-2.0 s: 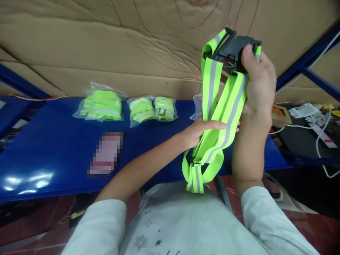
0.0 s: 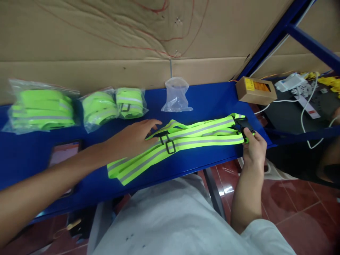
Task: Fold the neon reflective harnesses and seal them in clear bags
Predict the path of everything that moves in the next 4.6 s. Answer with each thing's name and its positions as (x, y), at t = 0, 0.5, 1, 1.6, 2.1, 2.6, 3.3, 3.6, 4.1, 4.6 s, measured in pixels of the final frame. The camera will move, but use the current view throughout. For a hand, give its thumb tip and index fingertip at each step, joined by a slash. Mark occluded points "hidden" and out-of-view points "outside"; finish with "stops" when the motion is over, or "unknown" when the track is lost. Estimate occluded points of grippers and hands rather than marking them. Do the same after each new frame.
neon reflective harness with black buckle: (175, 142) (175, 146) (180, 150) (172, 150) (172, 146) (173, 145) (173, 145) (173, 141) (173, 133) (182, 131)
left hand: (162, 139)/(162, 124) (168, 124)/(167, 132) (178, 137)/(177, 122) (221, 161)/(219, 131) (224, 153)/(223, 139) (228, 148)/(227, 138) (226, 146)/(234, 139) (215, 140)/(231, 132) (205, 140)/(220, 129) (204, 130)/(214, 123)
right hand: (245, 129)/(246, 132) (245, 128)/(246, 130) (244, 129)/(245, 132) (243, 129)/(242, 131) (245, 130)/(244, 133) (245, 131)/(244, 134) (245, 131)/(243, 134) (246, 131)/(243, 133) (245, 132)/(244, 133) (251, 135)/(251, 135)

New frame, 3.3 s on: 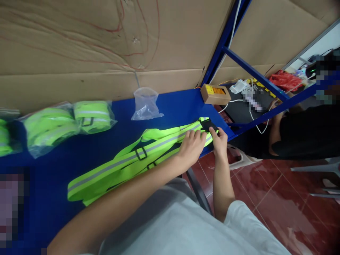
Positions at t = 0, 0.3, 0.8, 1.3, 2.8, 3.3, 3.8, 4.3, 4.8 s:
neon reflective harness with black buckle: (149, 152) (148, 149) (148, 141) (157, 137) (154, 144) (155, 141) (156, 144) (159, 143) (156, 146)
left hand: (198, 143)/(203, 136) (187, 140)/(199, 130) (180, 142)/(191, 129) (177, 133)/(185, 125) (172, 141)/(173, 129) (173, 141)/(174, 129) (176, 142)/(175, 131) stops
right hand: (211, 128)/(211, 130) (211, 128)/(211, 130) (211, 129)/(212, 130) (216, 130)/(218, 131) (198, 134)/(199, 127) (199, 129)/(202, 124) (194, 130)/(189, 120) (190, 128)/(198, 124) (178, 130)/(180, 123)

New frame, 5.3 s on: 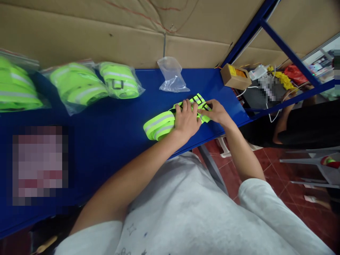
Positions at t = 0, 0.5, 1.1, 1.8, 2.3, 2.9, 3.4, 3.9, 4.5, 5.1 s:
neon reflective harness with black buckle: (180, 118) (189, 112) (193, 113) (200, 108) (191, 109) (196, 106) (196, 107) (200, 113) (205, 115) (205, 109)
left hand: (198, 117)/(193, 103) (207, 118)/(201, 103) (205, 120)/(202, 105) (198, 114)/(198, 105) (195, 114)/(197, 101) (195, 115)/(193, 104) (200, 120)/(198, 108) (199, 135)/(199, 116) (198, 126)/(202, 121) (203, 107)/(200, 107)
right hand: (197, 110)/(204, 103) (208, 104)/(211, 101) (212, 106)/(213, 103) (218, 103)/(223, 94) (203, 108)/(204, 96) (201, 103)/(207, 100) (200, 103)/(200, 92) (206, 117)/(196, 106) (211, 121)/(199, 113) (207, 124)/(199, 113)

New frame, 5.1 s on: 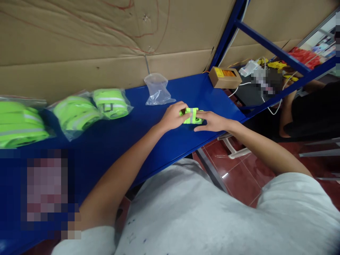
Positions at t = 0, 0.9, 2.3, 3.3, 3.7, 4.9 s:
neon reflective harness with black buckle: (191, 116) (187, 110) (191, 114) (200, 101) (195, 108) (200, 102)
clear zip bag: (158, 90) (158, 90) (158, 90) (173, 98) (169, 102) (165, 102)
left hand: (190, 114)/(188, 115) (184, 108)/(183, 103) (186, 107)/(187, 98) (172, 108)/(177, 85) (179, 113)/(186, 90) (180, 113)/(180, 92)
right hand: (195, 131)/(187, 121) (185, 110)/(187, 108) (186, 111)/(182, 108) (201, 91)/(199, 96) (192, 103)/(193, 102) (199, 95)/(198, 95)

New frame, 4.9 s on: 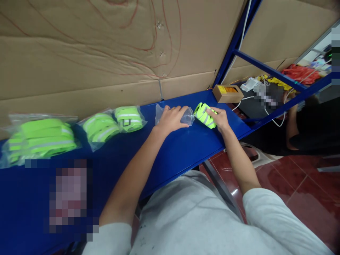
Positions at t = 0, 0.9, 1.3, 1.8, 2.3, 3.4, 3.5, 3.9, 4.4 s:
neon reflective harness with black buckle: (206, 115) (197, 124) (184, 123) (178, 122) (173, 137) (158, 148) (159, 148) (162, 148) (166, 152)
clear zip bag: (175, 116) (177, 122) (181, 122) (179, 120) (172, 134) (155, 144) (156, 144) (159, 145) (163, 149)
left hand: (188, 125)/(188, 108) (197, 133)/(199, 112) (198, 130)/(198, 110) (192, 105)/(186, 94) (161, 109)/(155, 105) (132, 131)/(135, 131) (133, 131)/(136, 131) (138, 132)/(141, 132) (146, 135)/(149, 133)
right hand: (206, 110)/(204, 109) (200, 118)/(201, 113) (191, 120)/(197, 117) (198, 91)/(188, 96) (165, 114)/(166, 110) (167, 120)/(169, 121) (167, 120)/(170, 120) (168, 120)/(170, 121) (166, 124)/(168, 126)

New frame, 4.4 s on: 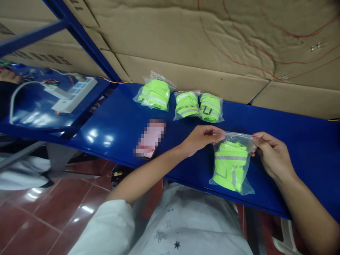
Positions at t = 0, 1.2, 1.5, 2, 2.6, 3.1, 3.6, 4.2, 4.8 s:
neon reflective harness with black buckle: (231, 166) (226, 176) (226, 177) (221, 178) (228, 164) (226, 163) (223, 166) (224, 171) (224, 176)
clear zip bag: (232, 162) (228, 173) (227, 174) (223, 175) (229, 160) (227, 160) (224, 163) (224, 169) (224, 174)
left hand: (228, 138)/(226, 135) (233, 147)/(228, 147) (230, 147)/(225, 148) (229, 148)/(226, 149) (218, 134)/(216, 134) (225, 135)/(221, 135) (228, 139)/(223, 139) (229, 143)/(225, 143) (230, 148)/(228, 149)
right hand: (250, 138)/(249, 140) (235, 146)/(235, 150) (236, 148)/(238, 151) (230, 150)/(229, 150) (248, 138)/(247, 139) (243, 140)/(242, 140) (238, 142)/(237, 143) (236, 146)/(237, 148) (235, 150)/(234, 152)

